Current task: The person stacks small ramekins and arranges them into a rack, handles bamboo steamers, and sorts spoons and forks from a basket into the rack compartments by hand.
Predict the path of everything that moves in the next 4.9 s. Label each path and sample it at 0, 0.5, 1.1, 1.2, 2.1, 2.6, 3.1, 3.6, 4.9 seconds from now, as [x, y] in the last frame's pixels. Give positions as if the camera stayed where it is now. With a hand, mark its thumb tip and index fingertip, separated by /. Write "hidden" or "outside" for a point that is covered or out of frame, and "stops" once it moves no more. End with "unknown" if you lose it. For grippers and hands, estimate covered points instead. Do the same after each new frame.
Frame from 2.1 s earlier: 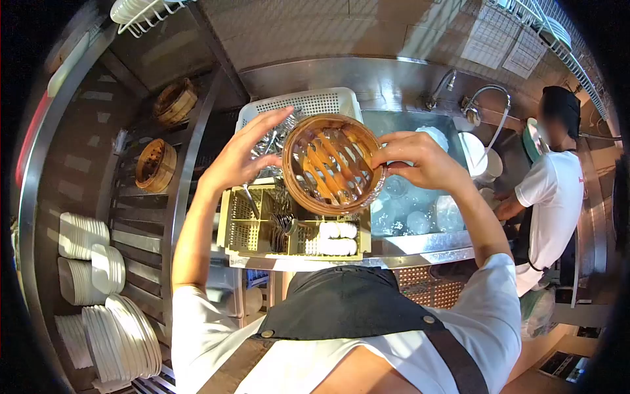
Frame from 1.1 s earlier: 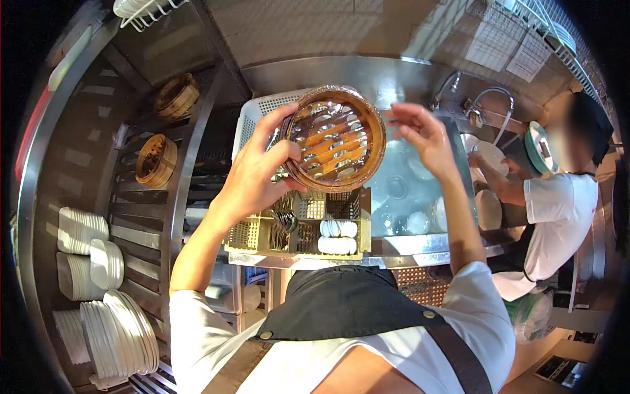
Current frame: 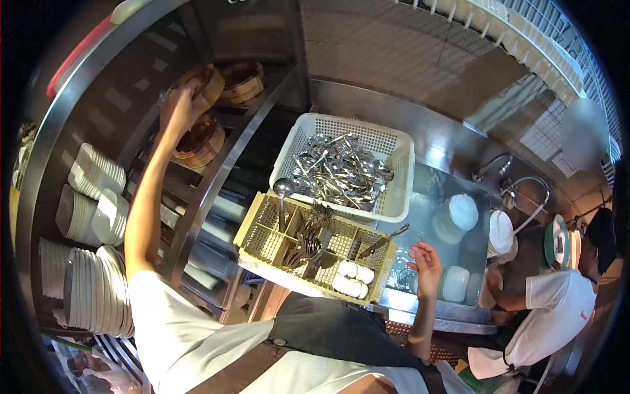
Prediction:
round bamboo steamer: [198, 90] [191, 130] [182, 116] [182, 108] [183, 93] stops
round bamboo steamer: [199, 143] [199, 143] [194, 128] [193, 118] [194, 106] stops
metal spoon: hidden hidden hidden hidden hidden hidden [403, 143] [401, 284] [406, 284]
left hand: [203, 98]/[198, 83] [193, 140]/[192, 126] [186, 128]/[182, 107] [183, 120]/[181, 99] [324, 114]/[325, 93] [382, 175]/[389, 167] [417, 139]/[416, 136] [370, 166]/[365, 161] [264, 140]/[270, 129]
right hand: [418, 251]/[419, 244] [410, 246]/[409, 238] [412, 248]/[413, 240] [416, 251]/[417, 243] [419, 266]/[429, 257] [439, 304]/[435, 299] [458, 240]/[468, 228] [422, 252]/[415, 242] [427, 248]/[414, 245]

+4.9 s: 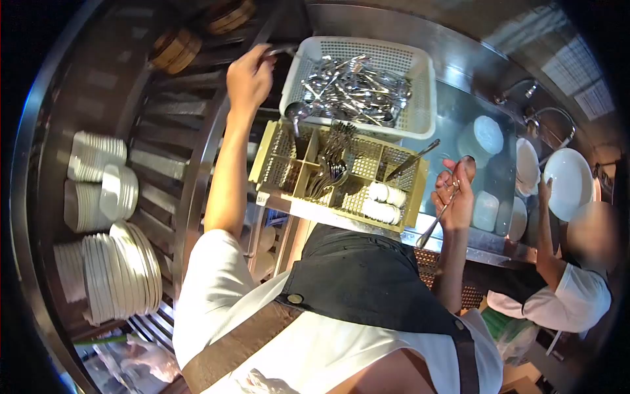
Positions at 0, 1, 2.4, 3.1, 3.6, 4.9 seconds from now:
metal spoon: [445, 205] [311, 179] hidden hidden hidden hidden
small steel ladle: [281, 50] [268, 198] stops
large bunch of metal spoons: hidden hidden hidden [433, 160] [419, 170] [438, 183]
left hand: [266, 59]/[271, 47] [308, 193]/[292, 154] [367, 74]/[369, 68] [393, 105]/[390, 104] [386, 109]/[390, 108] [433, 88]/[431, 89]
right hand: [465, 164]/[450, 161] [323, 170]/[319, 152] [416, 92]/[418, 87] [454, 122]/[449, 124] [443, 144]/[428, 147] [465, 147]/[460, 140]

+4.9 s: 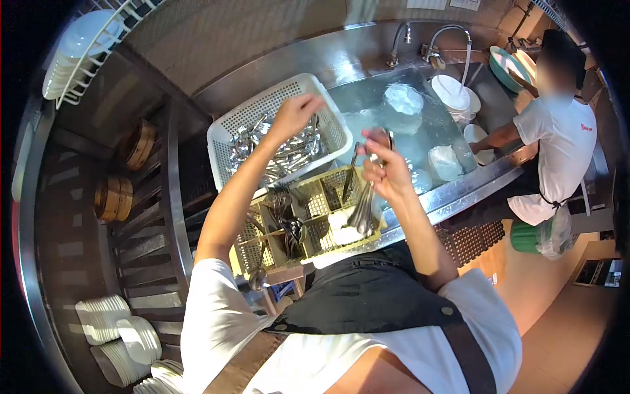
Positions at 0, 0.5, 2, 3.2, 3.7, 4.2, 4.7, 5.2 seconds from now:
large bunch of metal spoons: [371, 185] [375, 192] [342, 181] [300, 145] [354, 174] [297, 146] [370, 192] [318, 129]
left hand: [321, 107]/[322, 108] [319, 157]/[325, 158] [289, 152]/[289, 149] [270, 103]/[271, 96] [229, 134]/[228, 134] [268, 105]/[270, 106] [244, 164]/[242, 159] [230, 98]/[230, 92]
right hand: [371, 140]/[365, 137] [393, 151]/[386, 161] [338, 142]/[341, 134] [280, 126]/[279, 116] [351, 142]/[348, 143] [270, 122]/[270, 116] [364, 165]/[355, 159] [298, 110]/[298, 98]

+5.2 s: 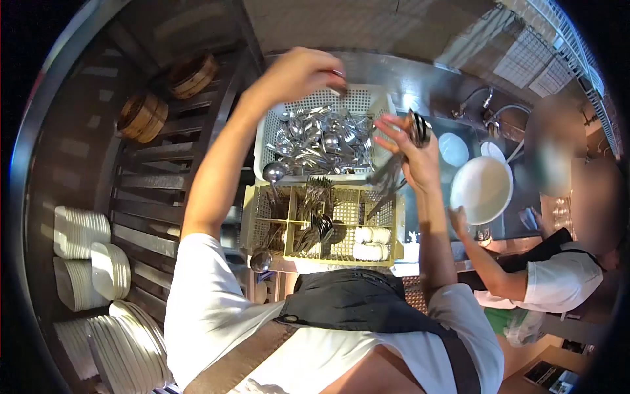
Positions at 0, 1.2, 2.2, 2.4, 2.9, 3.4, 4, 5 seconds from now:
large bunch of metal spoons: [404, 156] [418, 189] [410, 224] [409, 216] [381, 187] [406, 207] [420, 228] [433, 245]
left hand: [338, 82]/[339, 76] [305, 68]/[303, 65] [305, 128]/[299, 124] [304, 87]/[304, 80] [330, 112]/[325, 121] [291, 173]/[285, 163] [300, 164]/[295, 158] [294, 152]/[292, 152]
right hand: [397, 130]/[398, 118] [421, 177]/[418, 162] [423, 200]/[416, 187] [427, 186]/[420, 174] [382, 156]/[371, 142] [416, 186]/[405, 173] [432, 209]/[425, 191] [452, 224]/[443, 202]

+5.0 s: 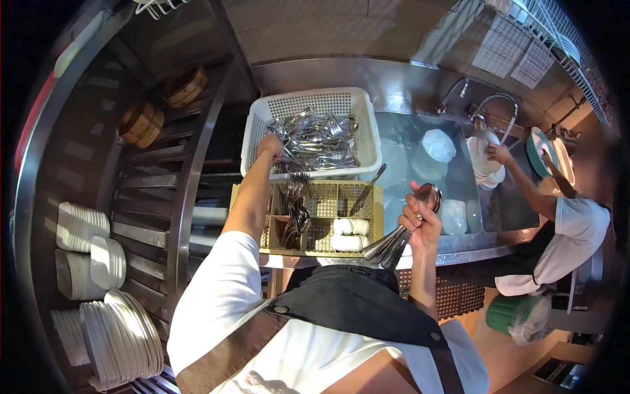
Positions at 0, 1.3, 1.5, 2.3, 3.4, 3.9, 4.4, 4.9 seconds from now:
large bunch of metal spoons: [406, 227] [315, 199] [287, 205] [293, 217] [296, 224] [297, 237] stops
left hand: [278, 154]/[277, 154] [287, 153]/[276, 142] [225, 175]/[224, 162] [286, 224]/[286, 208] [270, 193]/[290, 188] [279, 211]/[286, 201] [285, 195]/[283, 185] [279, 147]/[276, 140]
right hand: [423, 204]/[413, 184] [290, 182]/[286, 170] [260, 188]/[258, 172] [275, 219]/[276, 206] [298, 245]/[300, 202] [298, 256]/[290, 213] [306, 256]/[297, 212] [381, 210]/[382, 196]

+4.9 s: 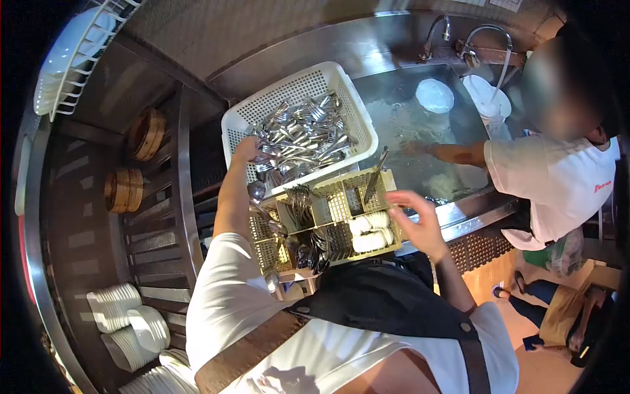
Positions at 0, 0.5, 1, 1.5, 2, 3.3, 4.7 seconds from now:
small bunch of metal spoons: hidden hidden [402, 236] [442, 238] [422, 171] [439, 226] [377, 198]
left hand: [265, 153]/[259, 147] [257, 107]/[257, 104] [263, 179]/[260, 171] [258, 172]/[256, 168] [251, 118]/[253, 126] [274, 133]/[276, 140] [295, 131]/[296, 129]
right hand: [390, 214]/[387, 198] [368, 163]/[372, 135] [393, 203]/[383, 200] [462, 203]/[455, 205] [401, 154]/[412, 143] [445, 193]/[444, 204] [357, 165]/[350, 149]

